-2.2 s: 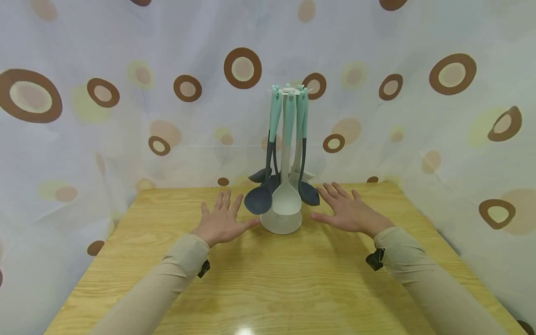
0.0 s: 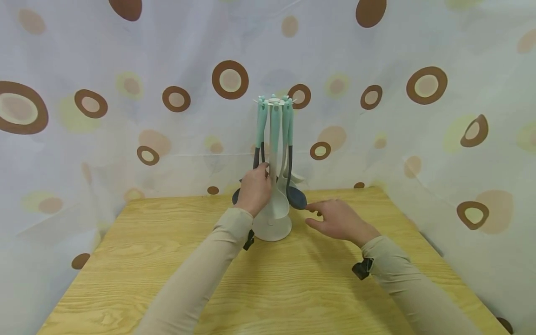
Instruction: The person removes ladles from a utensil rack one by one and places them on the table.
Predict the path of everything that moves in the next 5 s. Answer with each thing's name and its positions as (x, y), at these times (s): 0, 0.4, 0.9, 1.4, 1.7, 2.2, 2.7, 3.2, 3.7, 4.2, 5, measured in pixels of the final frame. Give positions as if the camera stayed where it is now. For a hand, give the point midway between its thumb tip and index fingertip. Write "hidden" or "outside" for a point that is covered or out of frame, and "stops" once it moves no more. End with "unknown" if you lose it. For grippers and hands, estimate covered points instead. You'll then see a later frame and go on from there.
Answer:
dark ladle with mint handle: (291, 156) (291, 156) (291, 156) (288, 159) (286, 162) (284, 165) (284, 167) (284, 166) (284, 166) (284, 166) (292, 161)
white ladle with mint handle: (274, 162) (274, 162) (274, 162) (270, 165) (268, 167) (265, 169) stops
left hand: (276, 168) (277, 169) (277, 174) (274, 176) (272, 177) (275, 178) stops
right hand: (310, 213) (309, 211) (309, 209) (310, 208) (308, 207) (306, 207) (304, 208) (301, 206) (293, 197) (287, 186) (294, 175)

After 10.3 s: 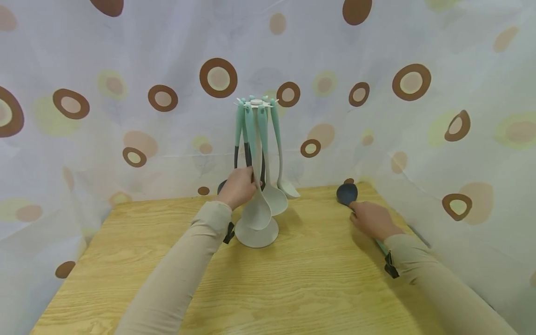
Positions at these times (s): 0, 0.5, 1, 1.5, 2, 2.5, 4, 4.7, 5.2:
white ladle with mint handle: (266, 162) (266, 162) (266, 162) (267, 164) (267, 163) (273, 160) (325, 213) (335, 224) (334, 235)
right hand: (353, 212) (313, 202) (285, 192) (275, 185) (272, 182) (276, 180) (321, 208) (332, 219) (332, 223)

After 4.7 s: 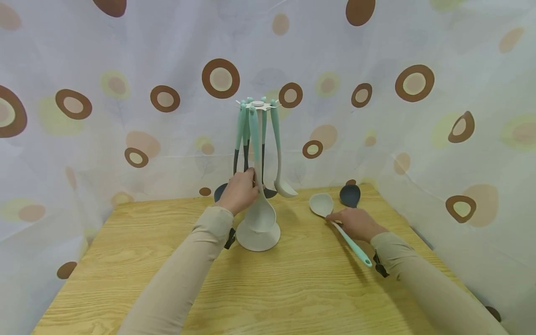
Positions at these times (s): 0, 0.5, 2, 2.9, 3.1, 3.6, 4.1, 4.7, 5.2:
white ladle with mint handle: (338, 226) (336, 237) (342, 228) stops
white ladle with mint handle: (257, 171) (257, 171) (257, 171) (257, 171) (257, 171) (257, 171) (268, 172) (268, 172) (272, 171)
right hand: (334, 220) (334, 224) (340, 221) (334, 215) (321, 211) (292, 203) (273, 191) (272, 188) (277, 188)

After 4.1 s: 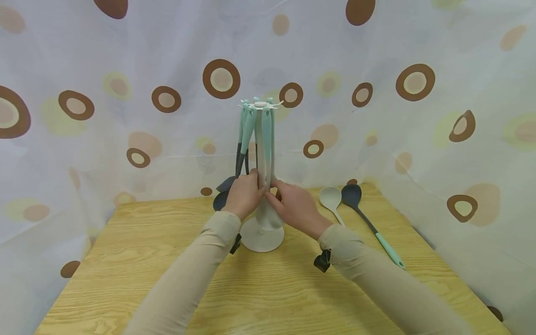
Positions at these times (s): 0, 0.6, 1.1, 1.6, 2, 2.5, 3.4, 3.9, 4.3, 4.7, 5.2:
white ladle with mint handle: (268, 171) (268, 171) (273, 170) (299, 181) (309, 197) (314, 209) (316, 219) (321, 226) (320, 233) stops
right hand: (273, 191) (272, 188) (278, 187) (295, 192) (308, 202) (317, 209) (315, 214) (318, 217) (318, 220) (316, 217) (303, 216)

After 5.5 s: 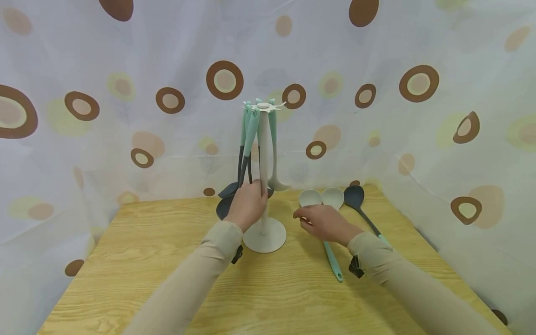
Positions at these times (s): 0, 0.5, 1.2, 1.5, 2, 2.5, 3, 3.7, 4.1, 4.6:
dark ladle with mint handle: (244, 167) (248, 169) (251, 170) (253, 171) (256, 172) (255, 173) (256, 173) (256, 173) (260, 170) (268, 168)
left hand: (271, 190) (263, 183) (257, 172) (261, 173) (268, 182) (269, 190) (272, 192) (268, 187) (264, 186) (263, 185)
right hand: (302, 217) (301, 218) (303, 219) (303, 219) (302, 219) (297, 216) (296, 212) (294, 209) (287, 206) (279, 200)

